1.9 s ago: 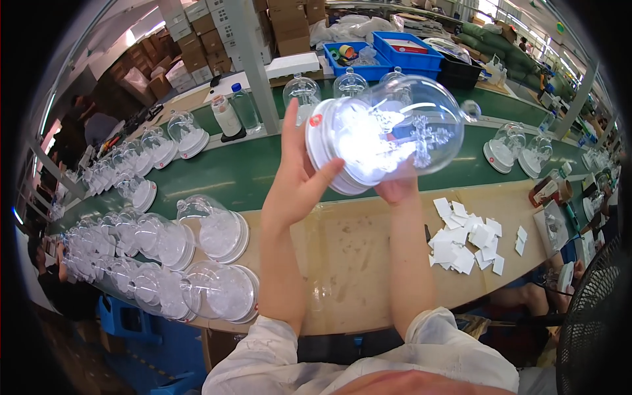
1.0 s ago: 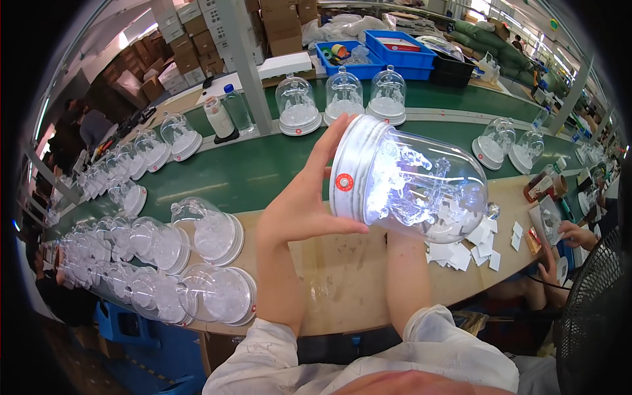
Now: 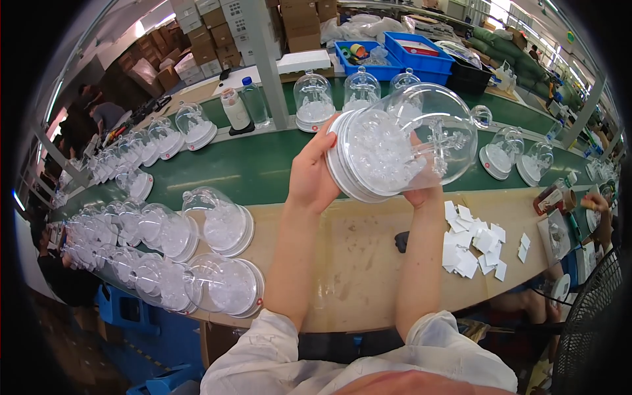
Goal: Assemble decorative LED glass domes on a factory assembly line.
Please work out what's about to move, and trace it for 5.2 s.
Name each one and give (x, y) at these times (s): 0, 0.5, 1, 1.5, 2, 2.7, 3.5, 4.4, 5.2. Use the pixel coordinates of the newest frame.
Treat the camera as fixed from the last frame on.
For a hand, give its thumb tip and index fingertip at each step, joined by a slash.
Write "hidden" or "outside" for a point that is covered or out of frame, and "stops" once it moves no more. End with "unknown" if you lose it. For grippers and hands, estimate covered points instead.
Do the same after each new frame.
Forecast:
clear LED dome with white base: (400, 143) (369, 124) (384, 149) (425, 147) (430, 150) (402, 162) (388, 163) (384, 170) (380, 189)
left hand: (328, 133)/(346, 115) (314, 134)/(338, 126) (321, 133)/(343, 124) (389, 162)/(364, 105) (390, 162)/(383, 122) (341, 139)/(358, 129) (326, 140)/(344, 127) (329, 144)/(346, 128) (340, 137)/(359, 131)
right hand: (414, 140)/(395, 131) (421, 128)/(396, 117) (469, 134)/(457, 114) (483, 147)/(471, 128) (477, 148)/(462, 127) (500, 159)/(486, 134) (478, 180)/(475, 140) (449, 192)/(463, 149) (415, 244)/(427, 200)

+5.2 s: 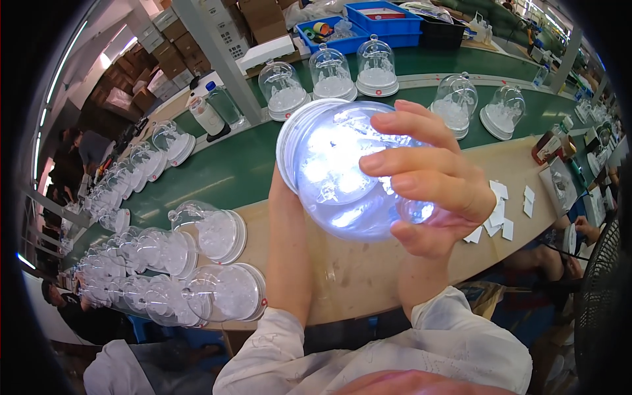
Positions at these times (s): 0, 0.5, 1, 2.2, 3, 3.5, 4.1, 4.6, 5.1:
clear LED dome with white base: (354, 168) (325, 175) (340, 166) (365, 142) (370, 145) (365, 140) (326, 137) (320, 139) (307, 137)
right hand: (392, 231)/(392, 178) (364, 246)/(362, 212) (374, 232)/(376, 189) (477, 99)/(461, 82) (492, 111)/(473, 82) (491, 106)/(472, 79) (366, 101)/(369, 88) (346, 116)/(350, 105) (332, 125)/(331, 108)

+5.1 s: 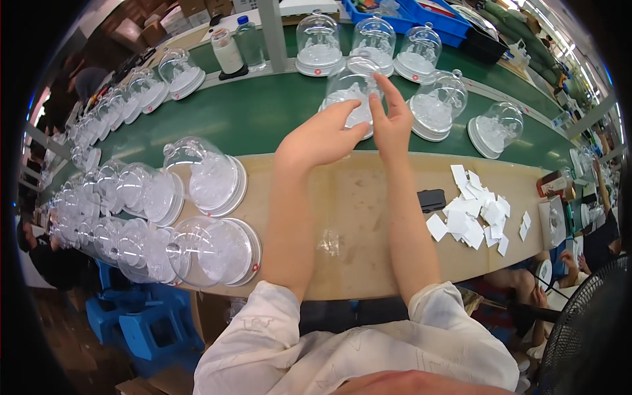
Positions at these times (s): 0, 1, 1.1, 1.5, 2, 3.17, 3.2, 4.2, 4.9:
clear LED dome with white base: (353, 97) (332, 100) (335, 101) (310, 95) (328, 88) (343, 152) stops
clear LED dome with white base: (437, 104) (431, 103) (451, 105) (470, 312) (470, 346) (390, 351) (386, 352) (373, 282) (359, 311)
white plastic battery cover: hidden hidden hidden hidden hidden hidden hidden (460, 280) (428, 324)
left hand: (369, 124)/(356, 103) (346, 82)/(321, 52) (350, 88)/(318, 56) (326, 82)/(289, 56) (332, 71)/(290, 60) (369, 359)/(364, 287) (363, 358)/(360, 284) (311, 267)/(343, 245) (322, 295)/(346, 264)
right hand: (378, 93)/(382, 77) (455, 78)/(458, 70) (483, 89)/(485, 76) (519, 297)/(523, 273) (479, 339)/(488, 325) (437, 316)/(430, 287) (436, 288)/(436, 258) (478, 286)/(475, 277) (440, 322)/(452, 314)

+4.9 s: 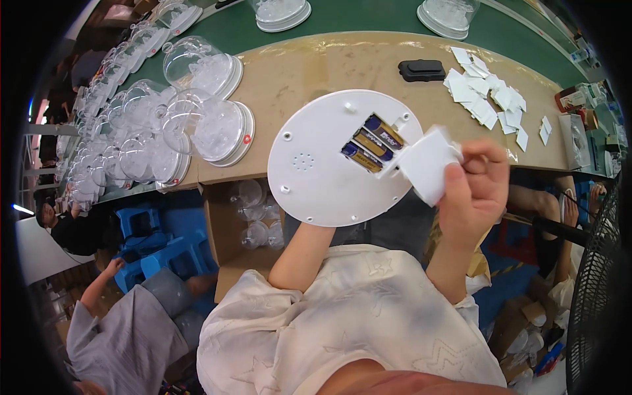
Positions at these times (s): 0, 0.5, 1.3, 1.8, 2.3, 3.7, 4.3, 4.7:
clear LED dome with white base: (346, 158) (341, 158) (350, 159) (356, 160) (361, 159) (366, 154) stops
white plastic battery cover: (429, 165) (396, 189) (386, 157) (384, 157) (381, 155) (402, 156) stops
left hand: (311, 155)/(338, 126) (303, 149)/(323, 128) unknown
right hand: (446, 164)/(458, 149) (419, 200)/(418, 168) (406, 151)/(417, 141) (404, 152)/(411, 145) (404, 149)/(404, 134) (417, 153)/(418, 114) (409, 149)/(402, 108) (409, 150)/(402, 107)

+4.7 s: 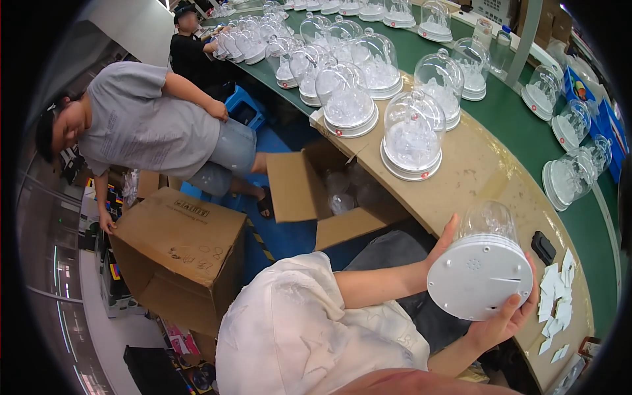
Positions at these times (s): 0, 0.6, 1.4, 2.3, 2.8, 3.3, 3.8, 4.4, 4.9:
clear LED dome with white base: (481, 267) (480, 267) (482, 260) (500, 90) (495, 89) (482, 79) stops
clear LED dome with white base: (569, 179) (569, 179) (569, 179) (569, 179) (569, 179) (573, 157) (539, 185) (516, 201) (515, 200)
left hand: (453, 213)/(495, 241) (454, 213)/(497, 241) (463, 204)/(495, 222) (528, 98)/(498, 59) (532, 113)/(509, 70) (552, 163)/(544, 109) (520, 223)/(510, 147) (499, 240)/(499, 174) (498, 238)/(501, 174)
right hand: (518, 297)/(531, 270) (516, 300)/(529, 273) (519, 295)/(526, 279) (509, 294)/(510, 285) (509, 294)/(509, 286) (511, 290)/(511, 283) (539, 285)/(551, 282) (553, 292)/(562, 289) (552, 293)/(560, 288)

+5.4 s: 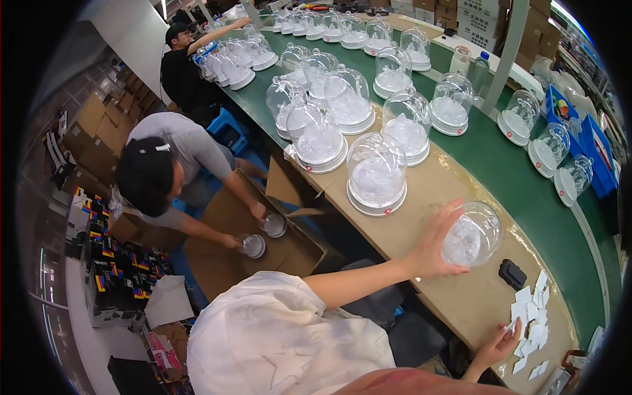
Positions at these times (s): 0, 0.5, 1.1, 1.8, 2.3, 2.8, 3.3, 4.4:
clear LED dome with white base: (469, 235) (470, 235) (465, 237) (470, 292) (471, 268) (471, 274) stops
white plastic battery cover: (518, 316) (458, 379) (461, 319) (477, 338) (472, 323) (476, 326) (460, 304) (458, 302)
left hand: (462, 269)/(462, 209) (463, 268)/(461, 209) (461, 267)/(450, 196) (434, 247)/(466, 262) (432, 234)/(462, 246) (433, 238)/(462, 251) (430, 241)/(460, 254) (428, 242)/(459, 254)
right hand: (506, 330)/(519, 322) (455, 376)/(468, 370) (484, 330)/(463, 314) (473, 345)/(480, 341) (470, 334)/(477, 327) (471, 336)/(480, 332) (454, 317)/(462, 318) (450, 314)/(457, 316)

